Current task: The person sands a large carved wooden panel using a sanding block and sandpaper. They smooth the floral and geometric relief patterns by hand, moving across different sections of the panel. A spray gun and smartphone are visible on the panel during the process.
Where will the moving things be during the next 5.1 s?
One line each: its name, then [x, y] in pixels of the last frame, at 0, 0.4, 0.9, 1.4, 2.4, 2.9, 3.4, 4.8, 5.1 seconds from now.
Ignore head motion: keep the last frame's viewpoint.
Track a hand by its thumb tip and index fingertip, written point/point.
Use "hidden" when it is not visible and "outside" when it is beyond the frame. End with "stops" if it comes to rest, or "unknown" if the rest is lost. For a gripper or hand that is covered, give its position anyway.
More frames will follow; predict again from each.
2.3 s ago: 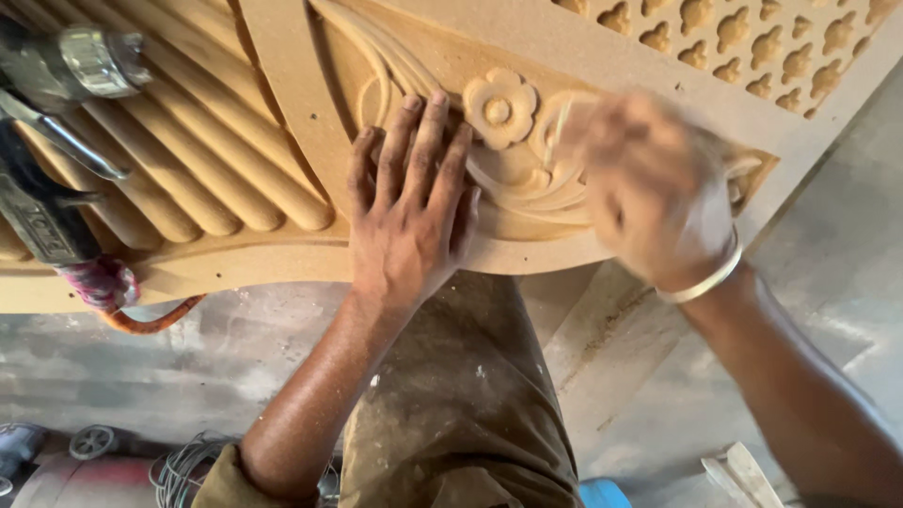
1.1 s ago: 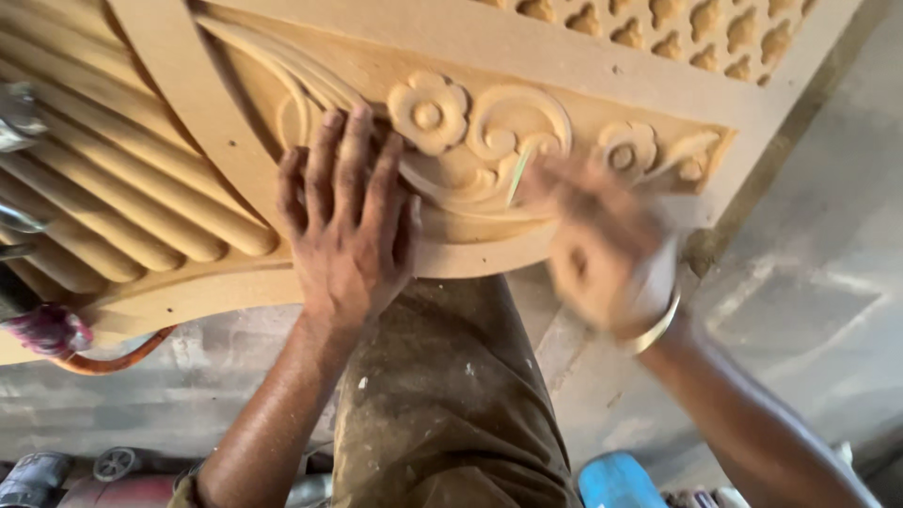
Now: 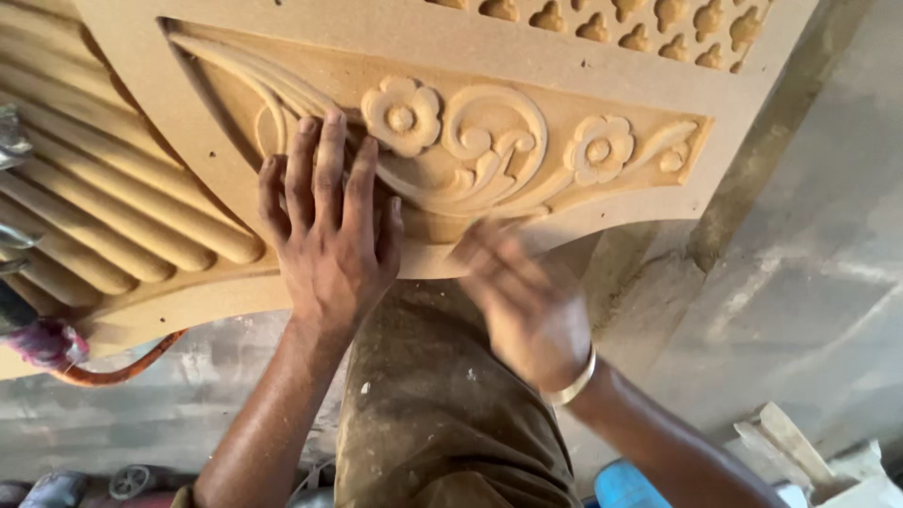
folded reddish-brown sandpaper: [502, 207] [502, 220] hidden hidden hidden [589, 134] [708, 36] outside outside
left hand: [388, 192]/[366, 130] [386, 189]/[364, 130] [388, 188]/[366, 123] [451, 220]/[427, 153] [440, 213]/[429, 146] [437, 221]/[431, 158] [575, 147]/[559, 36] [597, 13]/outside outside
right hand: [504, 251]/[476, 246] [509, 264]/[493, 242] [566, 227]/[544, 198] [585, 216]/[559, 208] [629, 176]/[595, 159] [627, 194]/[608, 157] [703, 83]/[696, 52] outside outside

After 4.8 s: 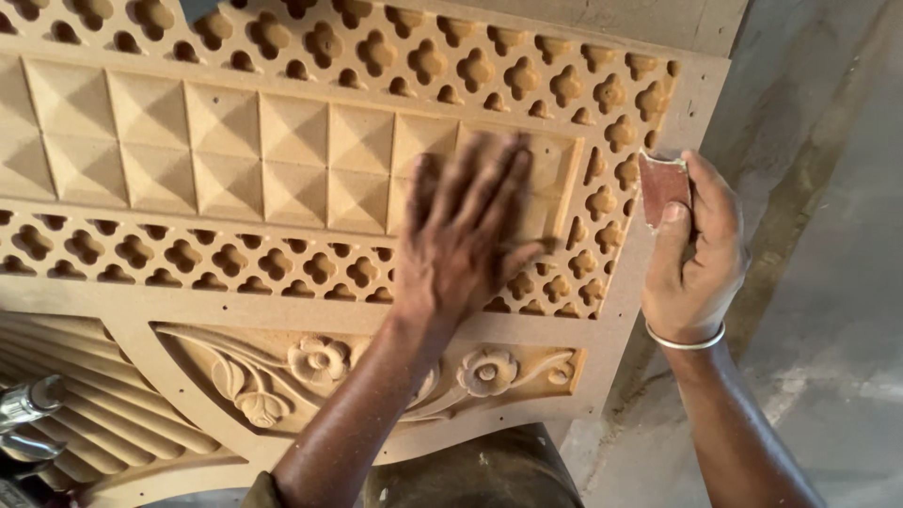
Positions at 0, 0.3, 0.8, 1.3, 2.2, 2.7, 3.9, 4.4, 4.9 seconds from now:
folded reddish-brown sandpaper: [663, 188] [669, 204] [633, 165] [571, 126] [457, 54] [548, 87] [680, 303] [682, 294] [673, 298]
left hand: [546, 251]/[519, 155] [563, 219]/[502, 137] [618, 265]/[575, 168] [676, 163]/[584, 84] [487, 119]/[445, 29] [545, 109]/[545, 54] [663, 270]/[668, 230] [590, 290]/[566, 221] [624, 268]/[594, 192]
right hand: [670, 224]/[682, 185] [689, 204]/[706, 171] [673, 219]/[673, 169] [738, 204]/[720, 172] [746, 190]/[715, 183] [770, 203]/[749, 179] [670, 281]/[679, 225] [675, 309]/[691, 283] [677, 293]/[666, 277]

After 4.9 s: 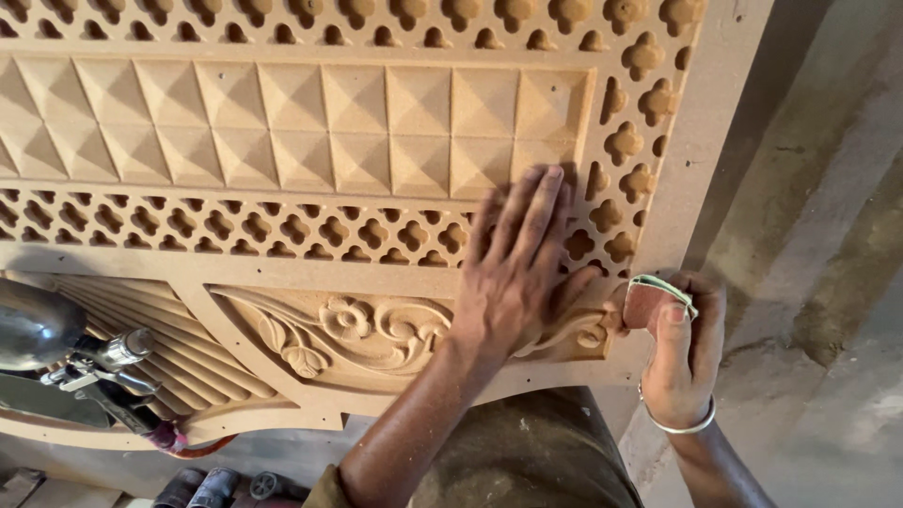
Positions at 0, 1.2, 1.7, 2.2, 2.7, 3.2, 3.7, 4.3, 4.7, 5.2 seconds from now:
folded reddish-brown sandpaper: [657, 303] [592, 285] [340, 302] [213, 377] [100, 507] outside outside hidden hidden hidden
black smartphone: [54, 401] [54, 401] [54, 401] [54, 401] [173, 406] [293, 413] stops
left hand: [599, 266]/[568, 181] [309, 201]/[212, 155] [359, 374]/[330, 300] [264, 496]/[250, 458] [32, 432]/outside outside outside [76, 371]/[69, 360] [104, 355]/[91, 344] [108, 382]/[106, 373]
right hand: [660, 298]/[656, 278] [583, 297]/[586, 270] [344, 311]/[357, 282] [204, 390]/[213, 366] outside/[95, 498] outside [116, 486]/[92, 472] [159, 425]/[141, 406] [191, 408]/[179, 391] [191, 398]/[177, 387]

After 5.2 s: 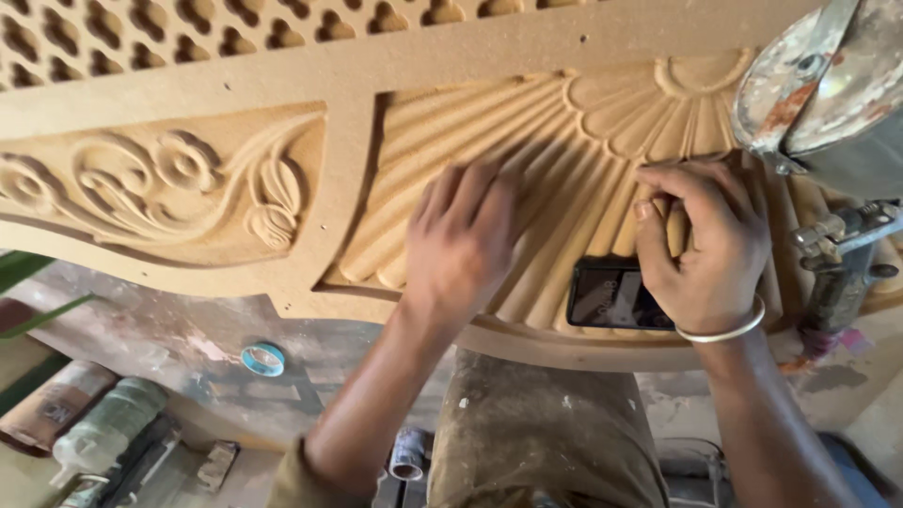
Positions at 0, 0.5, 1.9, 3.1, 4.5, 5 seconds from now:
folded reddish-brown sandpaper: hidden hidden hidden [602, 116] [392, 323] [448, 334]
left hand: [500, 197]/[509, 178] [513, 179]/[520, 157] [548, 175]/[557, 157] [556, 178]/[576, 155] [394, 334]/[405, 330] [425, 358]/[435, 358]
right hand: [640, 191]/[641, 167] [661, 217]/[665, 191] [789, 114]/[846, 36] [670, 204]/[668, 191] unknown

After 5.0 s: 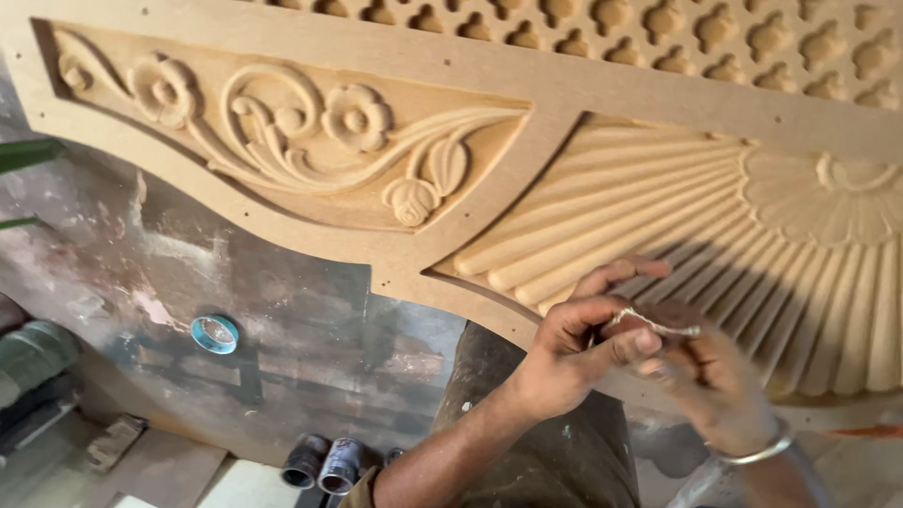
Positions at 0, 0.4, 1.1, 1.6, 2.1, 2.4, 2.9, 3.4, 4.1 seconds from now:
folded reddish-brown sandpaper: [649, 326] [571, 323] [489, 263] [351, 203] [282, 224] [243, 236] [203, 179] [163, 121] hidden
metal spray gun with cup and orange hose: hidden hidden hidden outside [510, 147] [271, 120] outside outside [449, 219]
left hand: [649, 343]/[657, 346] [552, 333]/[566, 324] [506, 268]/[517, 242] [360, 212]/[366, 189] [305, 249]/[296, 207] [241, 233]/[216, 179] [106, 167]/[61, 106] [152, 109]/[129, 53] [341, 299]/[377, 258]
right hand: [638, 367]/[629, 321] [598, 353]/[577, 311] [806, 288]/outside [840, 303]/outside [554, 281]/[572, 211] [331, 241]/[331, 234] [86, 150]/[124, 146] [71, 70]/outside [457, 285]/[462, 243]

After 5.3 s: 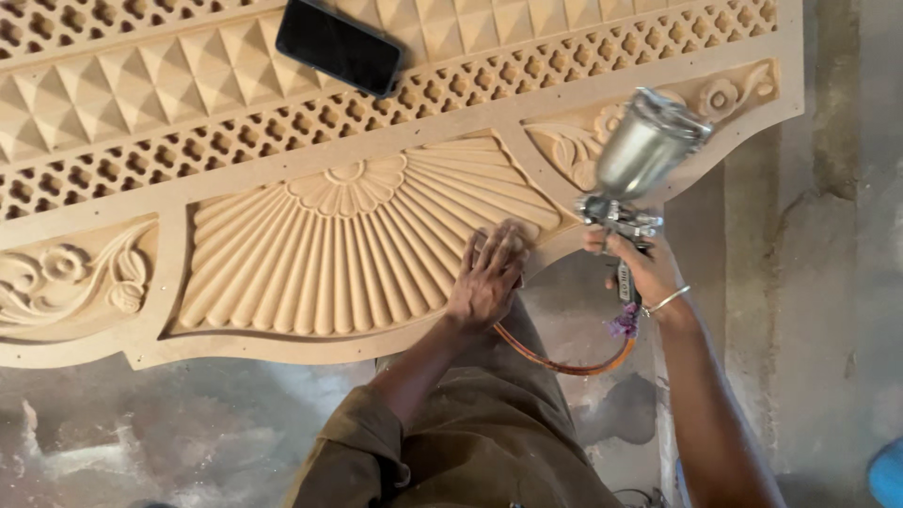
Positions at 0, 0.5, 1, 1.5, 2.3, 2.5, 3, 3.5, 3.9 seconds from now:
folded reddish-brown sandpaper: hidden [606, 206] hidden hidden [539, 229] [608, 191] [582, 116] [565, 124] [545, 122]
metal spray gun with cup and orange hose: [632, 186] [728, 126] [761, 156] [513, 216] [423, 184] stops
left hand: [515, 286]/[524, 255] [600, 208]/[609, 169] [631, 228]/[642, 190] [531, 289]/[519, 268] [539, 237]/[518, 210] [581, 189]/[573, 166] [554, 163]/[526, 136] [553, 158]/[512, 140] [554, 160]/[515, 142]
right hand: [601, 247]/[593, 232] [713, 171]/[711, 159] [755, 203]/[742, 198] [542, 255]/[522, 227] [537, 223]/[526, 205] [595, 207]/[584, 181] [584, 131]/[575, 100] [555, 123]/[560, 118] [548, 119]/[554, 112]

